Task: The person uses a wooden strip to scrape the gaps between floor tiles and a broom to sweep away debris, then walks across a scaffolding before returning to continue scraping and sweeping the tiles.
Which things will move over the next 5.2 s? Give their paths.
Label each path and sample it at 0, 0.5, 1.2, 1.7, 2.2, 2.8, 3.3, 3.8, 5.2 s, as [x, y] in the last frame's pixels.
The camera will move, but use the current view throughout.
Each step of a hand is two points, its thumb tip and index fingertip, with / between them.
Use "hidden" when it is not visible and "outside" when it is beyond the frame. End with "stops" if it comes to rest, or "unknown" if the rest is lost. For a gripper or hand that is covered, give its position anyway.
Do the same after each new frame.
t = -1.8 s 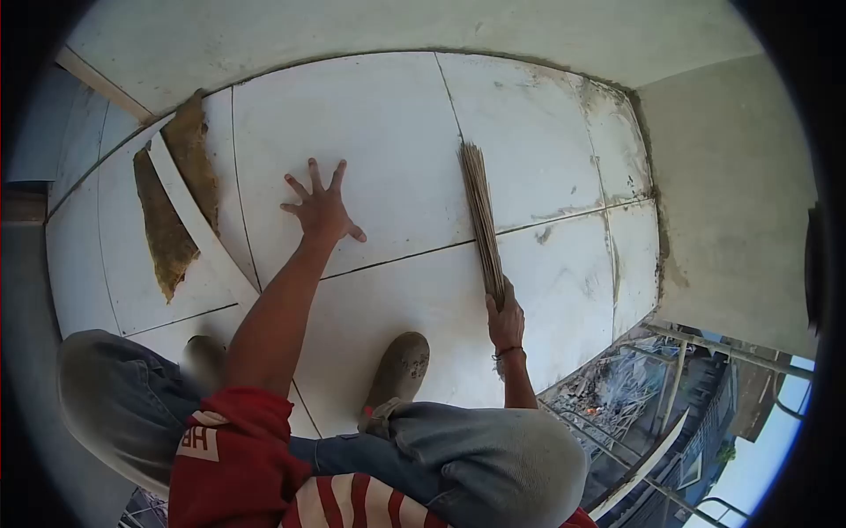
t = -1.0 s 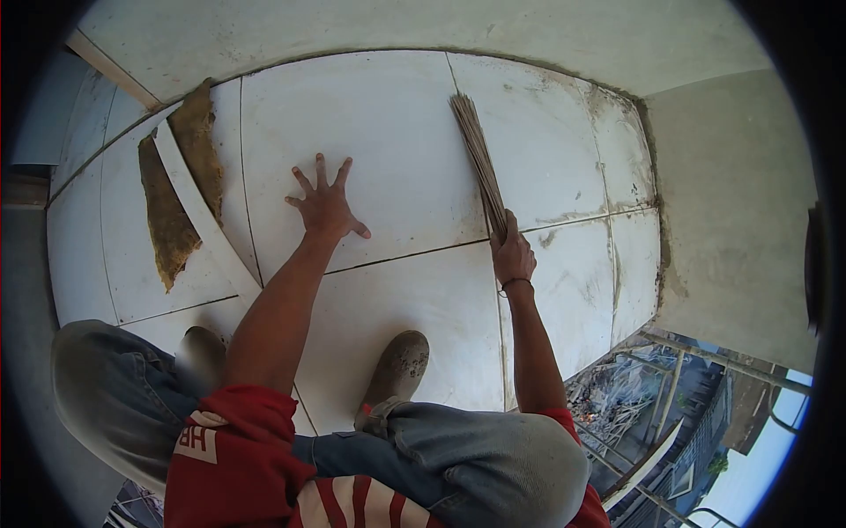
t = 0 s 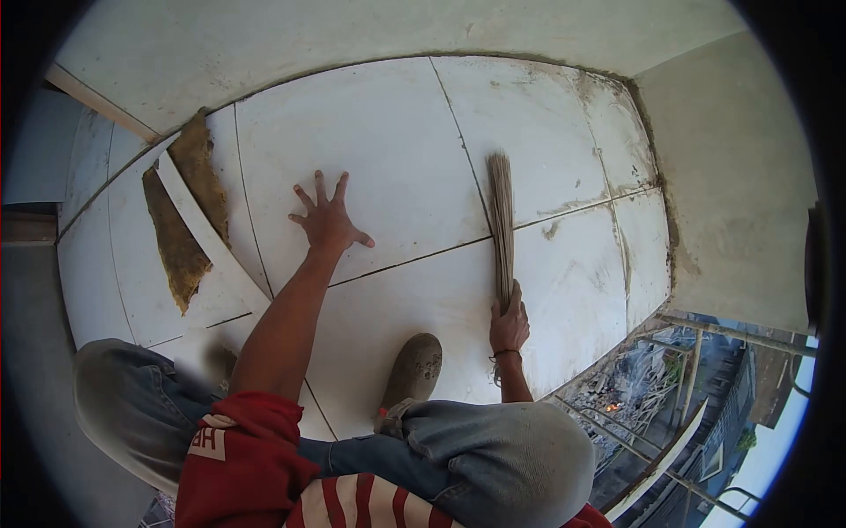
brown stick broom: [504, 251] [451, 257] [396, 294] stops
long white wooden strip: [210, 244] [207, 241] [384, 173] [531, 290] [519, 297] [474, 147] [516, 294] [469, 130] [503, 312]
left hand: [366, 246]/[344, 173] [229, 237]/[191, 237] [422, 209]/[384, 189] [358, 225]/[340, 151] [346, 237]/[328, 161] unknown
right hand: [496, 303]/[516, 280] [457, 313]/[477, 283] [414, 210]/[455, 160] [525, 302]/[544, 266] [513, 311]/[519, 275] [466, 151]/[471, 124] [510, 305]/[516, 268] [460, 139]/[465, 112] [493, 305]/[516, 286]

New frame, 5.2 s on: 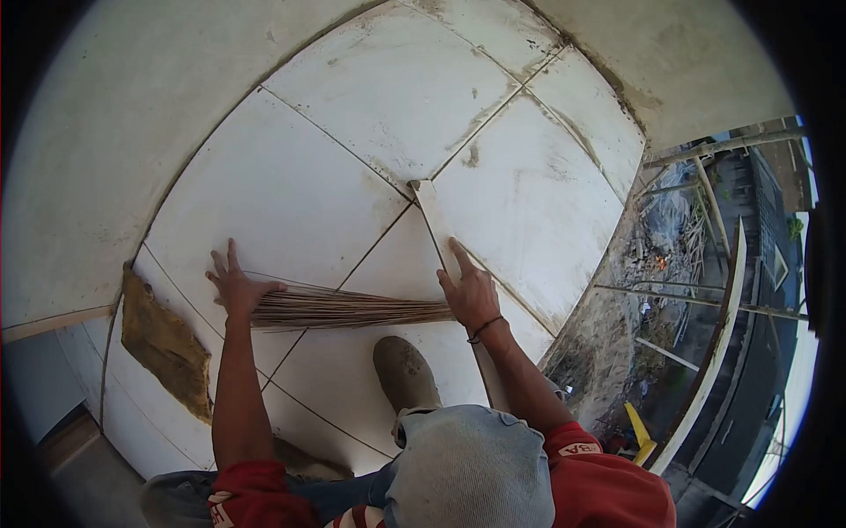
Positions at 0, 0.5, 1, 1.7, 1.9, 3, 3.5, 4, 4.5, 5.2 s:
brown stick broom: [360, 310] [360, 310] [360, 310] [360, 310] [360, 310] [360, 310] [354, 302] [568, 199] [391, 170] [490, 179]
long white wooden strip: [453, 275] [452, 269] [487, 236] [514, 240] [515, 263] [384, 227] [199, 286] [217, 293] [228, 292] [243, 307]
left hand: [280, 290]/[229, 239] [282, 288]/[228, 238] [282, 290]/[229, 241] [280, 289]/[230, 243] [281, 289]/[231, 244] [326, 200]/[343, 215] [210, 255]/[187, 248] [221, 286]/[188, 271] [243, 275]/[207, 268] [258, 224]/[226, 195]
right hand: [441, 273]/[454, 239] [439, 273]/[454, 236] [475, 234]/[489, 207] [510, 242]/[519, 216] [508, 259]/[515, 232] [371, 214]/[393, 176] [421, 320]/[398, 296] [554, 232]/[576, 216] [436, 221]/[431, 184] [504, 242]/[520, 211]

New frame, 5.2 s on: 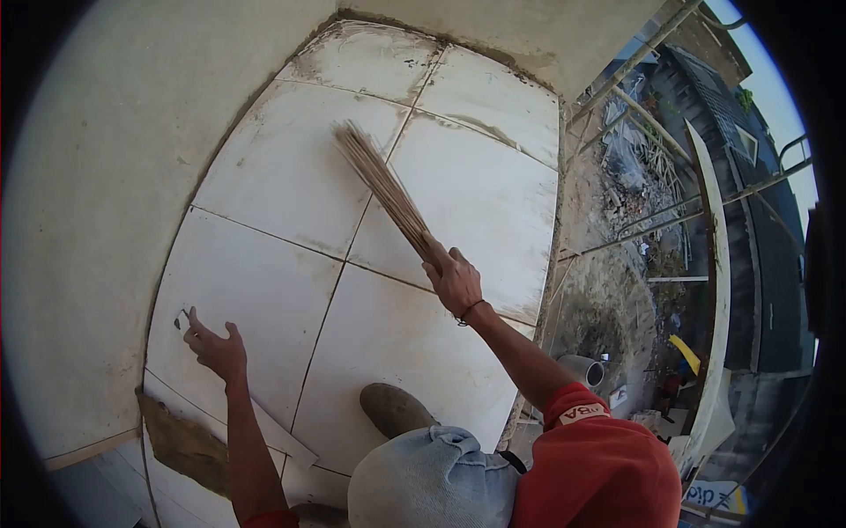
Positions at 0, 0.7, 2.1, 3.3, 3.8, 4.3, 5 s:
brown stick broom: [403, 211] [515, 169] [501, 210] [527, 284] [458, 284] [536, 458] hidden
left hand: [223, 326]/[189, 311] [211, 514]/[170, 459] [211, 429]/[196, 393] [242, 431]/[232, 396] [198, 411]/[192, 369] unknown
right hand: [430, 264]/[432, 231] [506, 192]/[523, 176] [506, 243]/[514, 220] [525, 324]/[538, 304] [467, 353]/[481, 318] outside unknown

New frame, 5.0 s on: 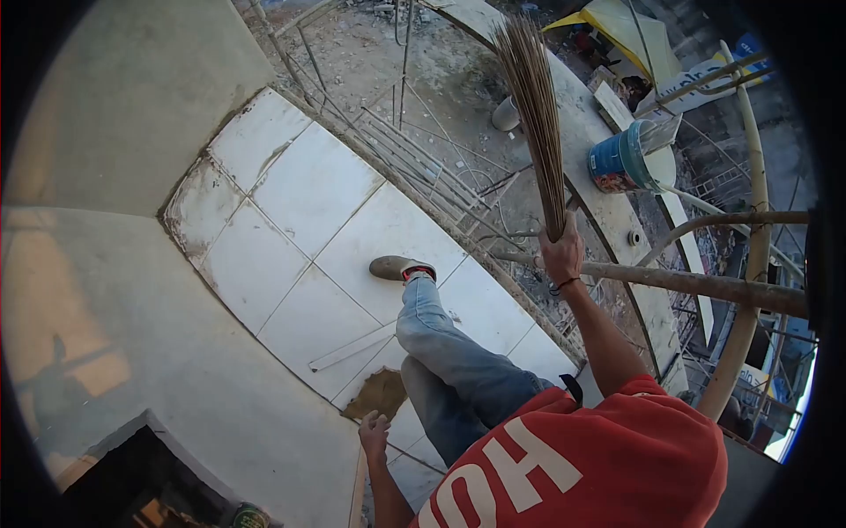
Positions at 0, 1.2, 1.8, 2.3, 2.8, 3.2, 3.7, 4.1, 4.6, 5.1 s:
brown stick broom: [547, 165] [279, 210] [299, 148] [342, 81] outside [780, 144] [774, 139] [769, 134] [770, 153] [694, 12]
left hand: [384, 416]/[376, 411] [301, 255]/[278, 247] [304, 209]/[280, 202] [342, 111]/[324, 109] outside [768, 127]/[764, 126] unknown

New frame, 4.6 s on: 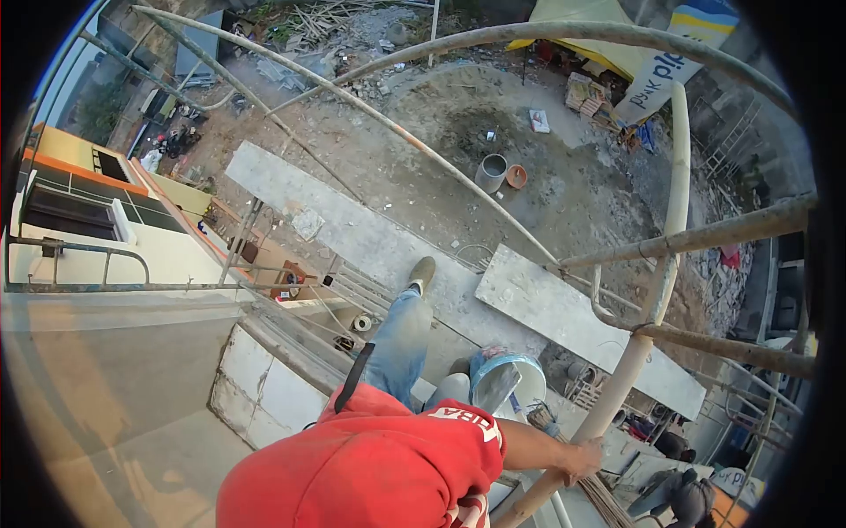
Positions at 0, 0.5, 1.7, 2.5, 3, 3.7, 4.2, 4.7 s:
brown stick broom: [591, 486] [493, 296] [309, 301] [196, 250] [148, 239] [247, 215] [231, 176] [226, 184]
left hand: [569, 477]/[580, 467] [447, 301]/[453, 291] [333, 323]/[324, 340] [208, 244]/[211, 257] [159, 219]/[159, 229] [244, 193]/[253, 196] [224, 162]/[229, 157] [217, 167]/[223, 163]
right hand: [524, 475]/[526, 474] [439, 14]/outside [329, 16]/[348, 6] [268, 64]/[283, 55] [174, 133]/[177, 128] [82, 230]/[75, 235] [69, 257]/[74, 254] [69, 257]/[74, 252]

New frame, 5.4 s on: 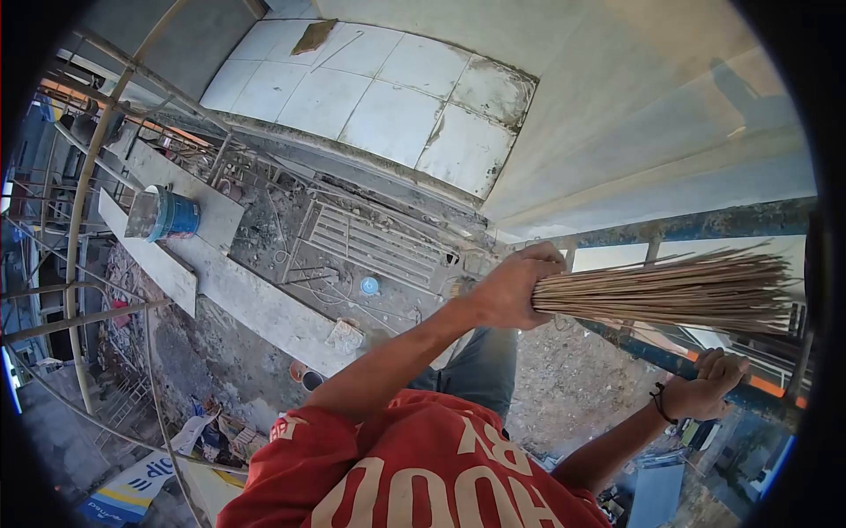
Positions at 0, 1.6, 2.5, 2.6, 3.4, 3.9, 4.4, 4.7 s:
brown stick broom: [608, 294] hidden [479, 149] [448, 130] [448, 77] [470, 81] [481, 101] [479, 136]

